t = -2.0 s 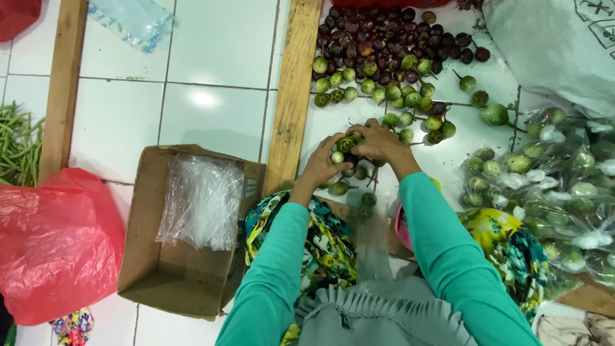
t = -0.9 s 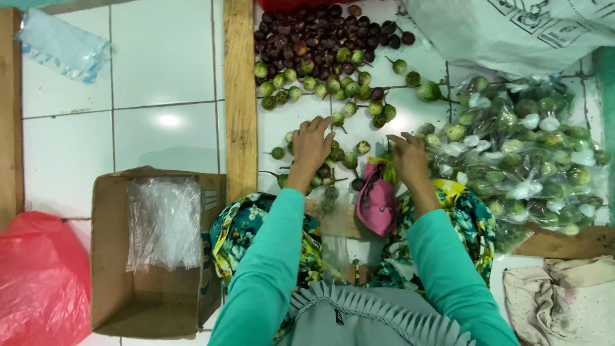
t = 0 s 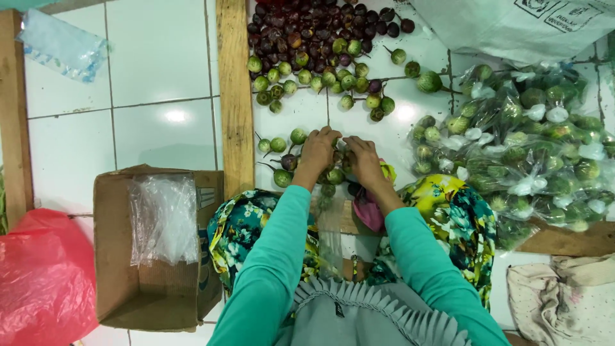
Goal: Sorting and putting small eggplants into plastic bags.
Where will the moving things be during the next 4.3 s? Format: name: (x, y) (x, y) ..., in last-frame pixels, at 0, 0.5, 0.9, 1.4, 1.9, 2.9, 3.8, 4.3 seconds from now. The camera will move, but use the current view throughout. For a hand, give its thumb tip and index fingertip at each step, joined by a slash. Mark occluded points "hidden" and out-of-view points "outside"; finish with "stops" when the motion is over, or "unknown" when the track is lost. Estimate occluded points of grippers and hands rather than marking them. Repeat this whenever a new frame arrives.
pink and yellow cloth: (369, 207) (369, 207) (367, 183) (354, 221) (378, 225) (365, 252) (386, 251) (367, 257)
small pale green eggplant: hidden hidden hidden hidden (345, 231) (352, 274) (361, 271) (361, 275)
left hand: (327, 148)/(338, 137) (350, 170)/(362, 160) (350, 171)/(361, 156) (337, 194)/(334, 177) (339, 246)/(324, 198) (366, 280)/(337, 241) (368, 281)/(336, 239) (367, 278)/(340, 245)
right hand: (351, 156)/(345, 138) (376, 163)/(378, 146) (362, 197)/(363, 175) (351, 224)/(363, 195) (400, 214)/(395, 202) (365, 234)/(367, 231) (401, 233)/(394, 222) (369, 244)/(376, 232)

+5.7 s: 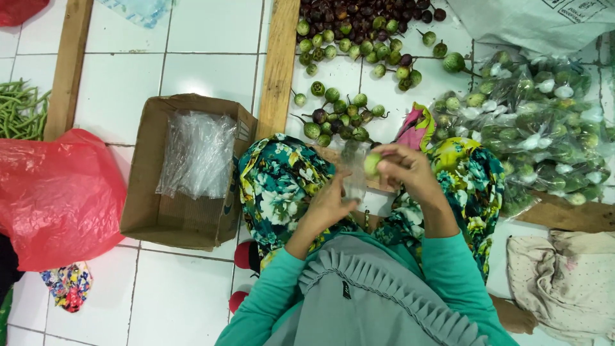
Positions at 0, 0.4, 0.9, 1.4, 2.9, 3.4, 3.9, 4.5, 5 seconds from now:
small clear plastic bag: (354, 171) (355, 160) (363, 161) (360, 156) (347, 167) (366, 187) (366, 185) (364, 208) (364, 198)
small pale green eggplant: (373, 163) (357, 165) (376, 152) hidden (360, 204) (354, 228) (350, 224) hidden hidden
left hand: (361, 206)/(350, 172) (347, 159)/(349, 147) (363, 151)/(369, 128) (357, 148)/(363, 128) (364, 178)/(369, 186) (373, 206)/(374, 211) (368, 198)/(373, 202) (370, 215)/(365, 212) (366, 198)/(373, 189)
right hand: (385, 160)/(380, 148) (357, 172)/(357, 158) (370, 159)/(378, 134) (373, 150)/(374, 132) (375, 156)/(392, 116) (386, 155)/(385, 151) (389, 157)/(389, 152) (386, 215)/(372, 193) (372, 187)/(376, 196)

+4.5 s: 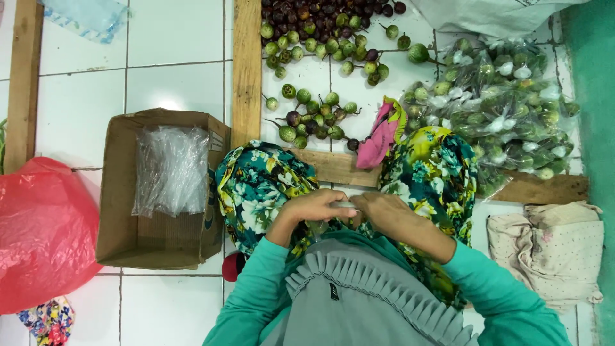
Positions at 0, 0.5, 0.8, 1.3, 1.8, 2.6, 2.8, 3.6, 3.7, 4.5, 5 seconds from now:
small clear plastic bag: (344, 207) (343, 197) (337, 190) (337, 176) (340, 175) (344, 178) (351, 171) (413, 125) (446, 103) (482, 105) hidden
left hand: (351, 214)/(347, 211) (346, 197)/(352, 187) (343, 177)/(345, 157) (338, 168)/(333, 165) (334, 170)/(331, 169) (337, 170)/(341, 168) (344, 169)/(349, 162) (413, 137)/(415, 119) (442, 116)/(443, 95) (481, 111)/(475, 84) (342, 123)/(346, 117)
right hand: (367, 212)/(351, 191) (351, 185)/(355, 194) (344, 174)/(340, 175) (342, 175)/(342, 170) (340, 174)/(343, 168) (345, 173)/(346, 162) (353, 165)/(357, 161) (422, 122)/(422, 111) (459, 98)/(458, 85) (486, 107)/(495, 81) (353, 119)/(347, 109)

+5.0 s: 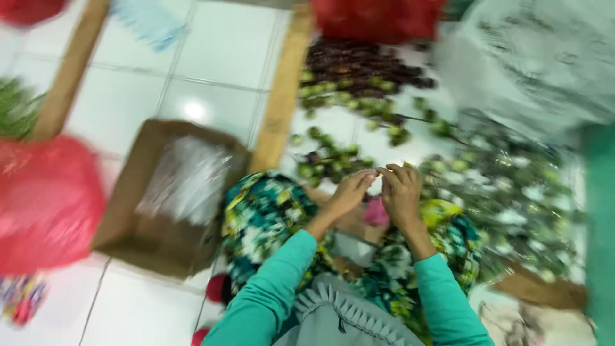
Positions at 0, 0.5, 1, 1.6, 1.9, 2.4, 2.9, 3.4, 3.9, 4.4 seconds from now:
pink and yellow cloth: (377, 210) (377, 210) (377, 210) (377, 210) (377, 210) (377, 210) (409, 196) (409, 191) (429, 188) (396, 215)
small clear plastic bag: hidden hidden hidden (209, 209) (229, 191) (305, 205) (313, 196) stops
left hand: (373, 178)/(376, 172) (203, 214)/(204, 208) (207, 211)/(199, 207) (204, 222)/(206, 214) (243, 223)/(244, 219) (314, 251)/(314, 240) (356, 222)/(354, 211) (367, 192)/(375, 183) (385, 193)/(381, 185) (373, 216)/(379, 214)
right hand: (385, 178)/(381, 167) (220, 212)/(209, 205) (219, 217)/(212, 210) (219, 213)/(207, 198) (249, 202)/(237, 196) (335, 227)/(322, 211) (389, 215)/(389, 199) (393, 207)/(393, 201) (434, 195)/(432, 193) (377, 226)/(389, 213)

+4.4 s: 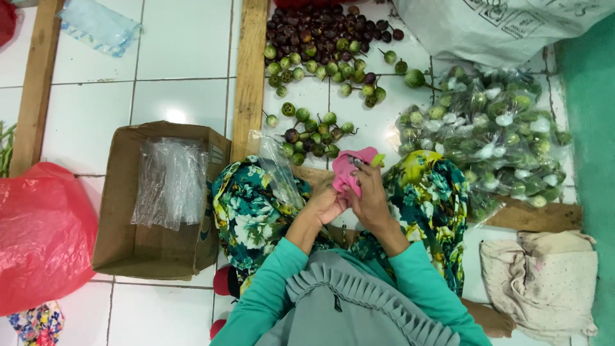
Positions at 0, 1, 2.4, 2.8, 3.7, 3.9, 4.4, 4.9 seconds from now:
pink and yellow cloth: (354, 168) (369, 184) (358, 181) (340, 190) (359, 183) (344, 191) stops
small purple eggplant: (350, 166) (344, 191) (342, 201) (332, 204) (342, 201) (335, 206) stops
left hand: (346, 180)/(351, 177) (351, 200)/(341, 184) (351, 207)/(338, 187) (339, 202)/(332, 191) (347, 210)/(329, 171) (343, 207)/(329, 174) stops
right hand: (347, 187)/(354, 171) (383, 184)/(376, 181) (371, 180)/(363, 191) (339, 200)/(342, 192) (365, 186)/(361, 193) (340, 199)/(343, 190) (348, 194)/(346, 187) (355, 192)/(348, 203)

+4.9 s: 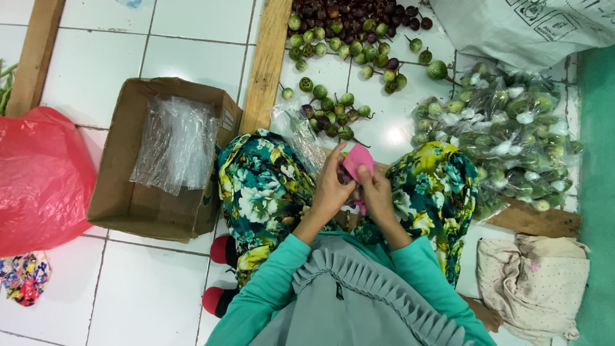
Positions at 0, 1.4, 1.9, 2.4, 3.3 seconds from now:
pink and yellow cloth: (358, 165) (377, 160) (367, 162) (373, 163) (375, 163)
small purple eggplant: (344, 176) (357, 173) (354, 176) (356, 173) (360, 167)
left hand: (356, 178)/(343, 142) (364, 182)/(346, 141) (356, 176)/(355, 162) (343, 168)/(345, 162) (342, 177)/(336, 166)
right hand: (366, 168)/(357, 179) (378, 161)/(374, 162) (363, 165)/(356, 166) (378, 159)/(379, 156) (370, 163)/(366, 163)

